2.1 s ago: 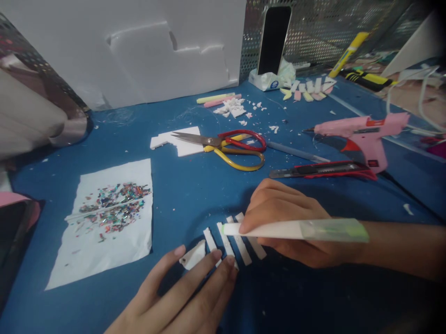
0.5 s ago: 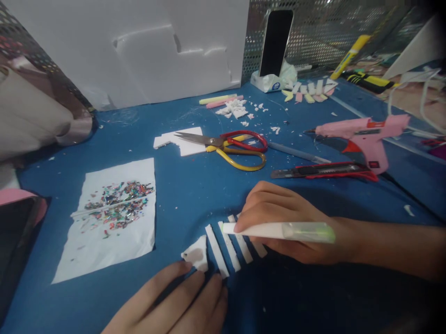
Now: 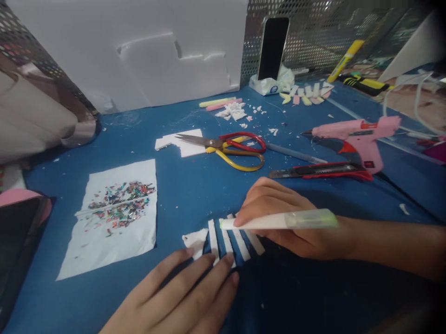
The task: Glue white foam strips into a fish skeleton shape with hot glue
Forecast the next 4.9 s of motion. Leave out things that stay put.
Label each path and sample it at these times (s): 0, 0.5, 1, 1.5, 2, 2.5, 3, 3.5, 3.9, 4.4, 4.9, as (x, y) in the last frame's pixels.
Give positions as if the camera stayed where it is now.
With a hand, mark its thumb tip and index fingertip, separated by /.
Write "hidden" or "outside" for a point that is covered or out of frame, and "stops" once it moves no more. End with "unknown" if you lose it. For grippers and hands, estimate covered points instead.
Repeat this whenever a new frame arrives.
white marker pen with green end: (280, 221) (275, 227) (275, 230) (276, 233) (274, 222) (278, 227) (274, 229) (266, 221) (264, 219) (272, 224) (271, 232)
left hand: (215, 309)/(236, 283) (219, 313)/(236, 278) (219, 314)/(234, 278) (222, 312)/(233, 276) (222, 313)/(233, 277) (224, 314)/(233, 276) (226, 318)/(236, 276) (226, 316)/(239, 275) stops
right hand: (257, 230)/(239, 230) (257, 240)/(236, 237) (255, 242)/(234, 236) (251, 237)/(234, 236) (250, 235)/(236, 234) (253, 244)/(236, 238) (249, 240)/(236, 239) (246, 239)/(234, 239) (244, 239)/(231, 240) (244, 241)/(230, 242) (242, 243)/(231, 243)

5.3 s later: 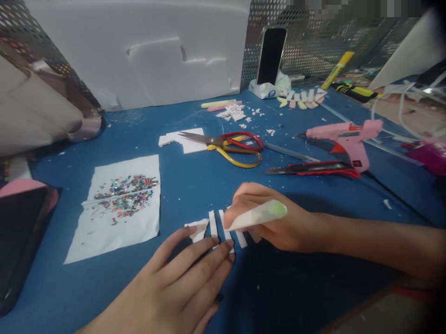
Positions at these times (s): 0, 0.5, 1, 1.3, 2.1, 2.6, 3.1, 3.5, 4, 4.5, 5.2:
white marker pen with green end: (256, 216) (260, 221) (274, 222) (260, 228) (252, 222) (244, 215) (263, 200) (254, 193) (240, 209) (284, 173) (254, 194)
left hand: (221, 296)/(237, 263) (223, 294)/(237, 263) (223, 294)/(237, 262) (223, 294)/(237, 263) (224, 292)/(239, 261) (223, 294)/(239, 262) (226, 298)/(241, 264) (225, 296)/(240, 263) (223, 289)/(235, 258) (224, 288)/(234, 257) (227, 273)/(243, 255)
right hand: (240, 223)/(231, 228) (242, 222)/(229, 230) (244, 221)/(230, 229) (243, 225)/(231, 231) (240, 228)/(229, 231) (236, 226)/(226, 228) (252, 228)/(246, 224) (237, 228)/(238, 225) (222, 232)/(226, 227) (263, 199)/(247, 200) (246, 213)/(243, 216)

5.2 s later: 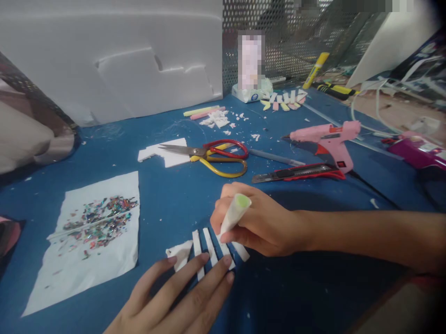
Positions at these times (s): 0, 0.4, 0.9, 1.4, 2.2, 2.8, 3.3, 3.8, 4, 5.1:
white marker pen with green end: (234, 214) (232, 221) (233, 217) (234, 222) (239, 227) (249, 237) (251, 220) (243, 218) (235, 228) (249, 204)
left hand: (212, 305)/(231, 279) (207, 309)/(227, 283) (208, 311)/(227, 283) (206, 313)/(226, 285) (209, 316)/(226, 285) outside/(225, 286) outside/(225, 285) outside/(225, 286) outside/(225, 285) (239, 298)/(254, 288)
right hand: (223, 242)/(225, 239) (223, 246)/(223, 240) (223, 248)/(225, 241) (222, 252)/(226, 244) (228, 255)/(225, 248) (229, 260)/(224, 255) (231, 254)/(227, 251) (224, 252)/(224, 248) (221, 254)/(223, 255) (231, 220)/(228, 222)

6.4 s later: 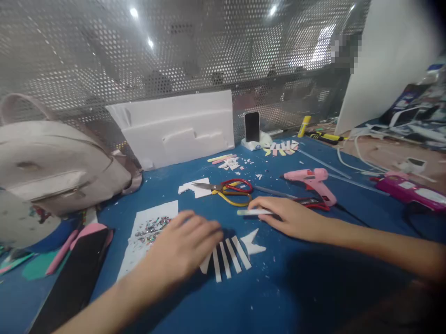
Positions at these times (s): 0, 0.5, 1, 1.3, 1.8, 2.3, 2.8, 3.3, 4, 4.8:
white marker pen with green end: (256, 212) (265, 216) (270, 217) stops
thin clear thread: hidden hidden hidden (197, 150) (190, 150) (187, 143) (187, 148) (187, 146) (165, 145) (172, 163)
left hand: (211, 243)/(223, 236) (229, 176)/(231, 167) (209, 150)/(207, 147) (192, 144)/(192, 144) (180, 137)/(181, 137) (160, 136)/(163, 135) (158, 149)/(160, 149) (157, 152)/(159, 153) (170, 159)/(171, 158) (164, 162)/(165, 159)
right hand: (262, 215)/(249, 211) (270, 217)/(264, 215) (236, 197)/(235, 188) (224, 177)/(222, 169) (193, 157)/(195, 155) (201, 149)/(202, 146) (207, 140)/(209, 137) (206, 130)/(207, 129) (155, 111)/(156, 112) (199, 151)/(199, 148)

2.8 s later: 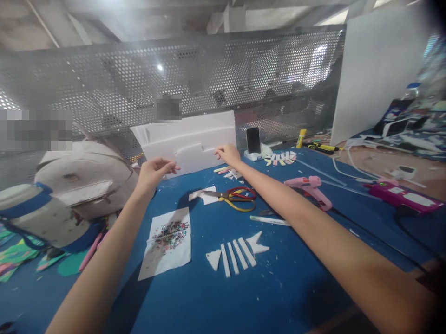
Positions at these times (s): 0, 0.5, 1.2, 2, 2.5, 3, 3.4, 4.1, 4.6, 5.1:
thin clear thread: (197, 161) (198, 158) (180, 158) (185, 174) (184, 169) (185, 175) (189, 172) (192, 164) (189, 172) (188, 169)
left hand: (175, 162)/(176, 162) (175, 164)/(175, 165) (184, 170)/(185, 169) (179, 172)/(179, 170) (179, 166)/(180, 165) (177, 170)/(177, 170) (183, 176)/(183, 176) (179, 177)/(180, 178) (183, 171)/(182, 171) (182, 169)/(181, 169)
right hand: (214, 153)/(216, 150) (213, 144)/(214, 144) (173, 131)/(173, 131) (207, 163)/(207, 160) (185, 171)/(182, 168) (189, 178)/(189, 178) (194, 167)/(194, 166) (206, 153)/(207, 150) (195, 166)/(192, 160) (191, 169)/(190, 168)

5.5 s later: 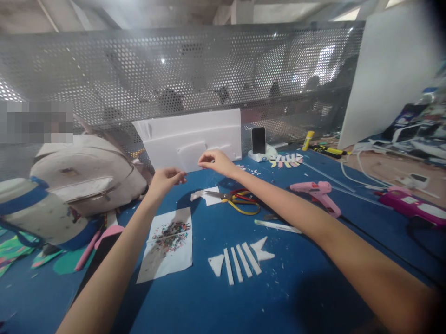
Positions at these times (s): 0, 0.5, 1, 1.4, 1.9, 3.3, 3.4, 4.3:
left hand: (186, 172)/(185, 172) (188, 174)/(188, 174) (190, 174)/(189, 174) (187, 173)/(186, 172) (188, 173)/(188, 173) (196, 178)/(195, 176) (195, 177)/(194, 175) (191, 175)/(189, 172)
right hand: (197, 165)/(197, 162) (193, 169)/(192, 166) (191, 170)/(191, 167) (192, 170)/(191, 167) (190, 171)/(189, 170) (188, 173)/(188, 171) (187, 173)/(187, 171) (236, 195)/(236, 189)

